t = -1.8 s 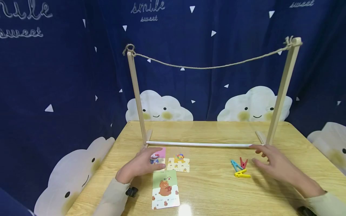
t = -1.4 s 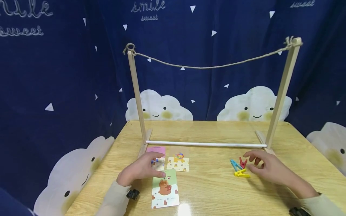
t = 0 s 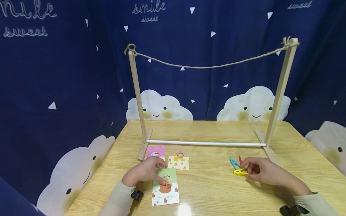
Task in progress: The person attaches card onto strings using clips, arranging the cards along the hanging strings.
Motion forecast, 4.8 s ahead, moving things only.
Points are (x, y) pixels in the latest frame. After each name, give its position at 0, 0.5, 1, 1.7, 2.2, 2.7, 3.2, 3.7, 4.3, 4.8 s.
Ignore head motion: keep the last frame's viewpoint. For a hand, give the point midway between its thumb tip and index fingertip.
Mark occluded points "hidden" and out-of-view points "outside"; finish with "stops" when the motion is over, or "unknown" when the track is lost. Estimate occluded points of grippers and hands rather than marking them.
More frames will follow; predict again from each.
yellow clothespin: (241, 172) (241, 172) (241, 172) (241, 174) (241, 174) (241, 171) (241, 169) (241, 167) stops
right hand: (246, 173) (246, 173) (246, 173) (247, 175) (247, 174) (247, 173) (247, 170) (247, 168) (246, 165) (247, 164)

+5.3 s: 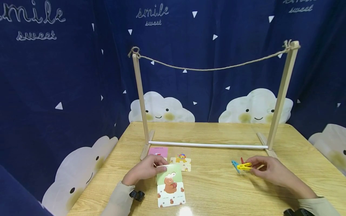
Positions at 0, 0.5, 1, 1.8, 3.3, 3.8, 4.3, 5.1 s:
green bear card: (170, 185) (170, 184) (170, 182) (171, 180) (171, 174) (171, 172) (172, 171) (172, 167)
left hand: (169, 168) (169, 166) (169, 165) (168, 164) (167, 159) (167, 157) (166, 156) (166, 152)

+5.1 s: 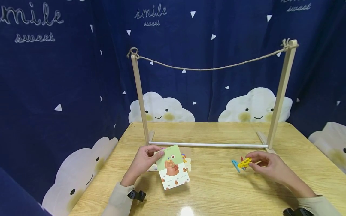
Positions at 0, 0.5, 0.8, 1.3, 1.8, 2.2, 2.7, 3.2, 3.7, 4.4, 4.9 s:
green bear card: (172, 167) (172, 166) (171, 165) (170, 163) (171, 160) (171, 158) (171, 154) (171, 151) (172, 148) (170, 141) (172, 136)
yellow clothespin: (244, 163) (243, 163) (243, 162) (242, 162) (243, 159) (243, 157) (243, 155) (242, 154) (241, 151) (240, 145) (238, 139)
left hand: (166, 152) (164, 151) (164, 150) (163, 148) (164, 146) (164, 144) (164, 141) (164, 138) (164, 134) (163, 128) (165, 123)
right hand: (249, 161) (247, 160) (246, 161) (246, 160) (247, 157) (247, 156) (247, 154) (246, 153) (245, 149) (244, 143) (243, 137)

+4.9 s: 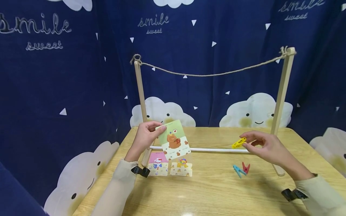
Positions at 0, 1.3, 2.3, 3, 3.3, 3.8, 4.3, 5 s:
green bear card: (174, 140) (173, 128) (171, 121) (169, 117) (168, 114) (169, 108) (168, 104) (169, 101)
yellow clothespin: (239, 143) (225, 116) (215, 91) (207, 76) (204, 71) (198, 65) (191, 64) (183, 66)
left hand: (167, 127) (167, 117) (166, 109) (165, 105) (164, 102) (165, 95) (165, 90) (166, 88)
right hand: (243, 142) (230, 115) (219, 88) (211, 72) (208, 66) (200, 61) (195, 60) (188, 61)

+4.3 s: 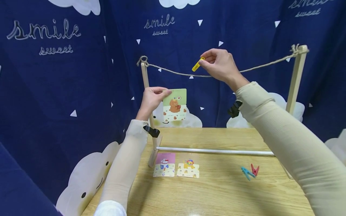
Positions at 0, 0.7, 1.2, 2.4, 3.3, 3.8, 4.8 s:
green bear card: (175, 105) (175, 102) (176, 101) (178, 99) (178, 98) (178, 98) (182, 99)
yellow clothespin: (198, 64) (189, 66) (184, 71) (182, 78) stops
left hand: (172, 91) (172, 89) (173, 88) (176, 85) (177, 85) (176, 85) (174, 79)
right hand: (202, 60) (194, 62) (189, 66) (186, 73) stops

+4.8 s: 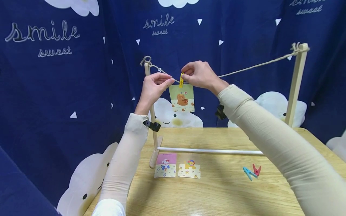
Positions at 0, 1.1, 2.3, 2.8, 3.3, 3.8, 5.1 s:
left hand: (174, 79) (186, 102) (190, 134) (187, 143) (187, 150) (188, 153) (189, 158)
right hand: (183, 74) (205, 74) (243, 128) (250, 141) (255, 151) (256, 156) (257, 164)

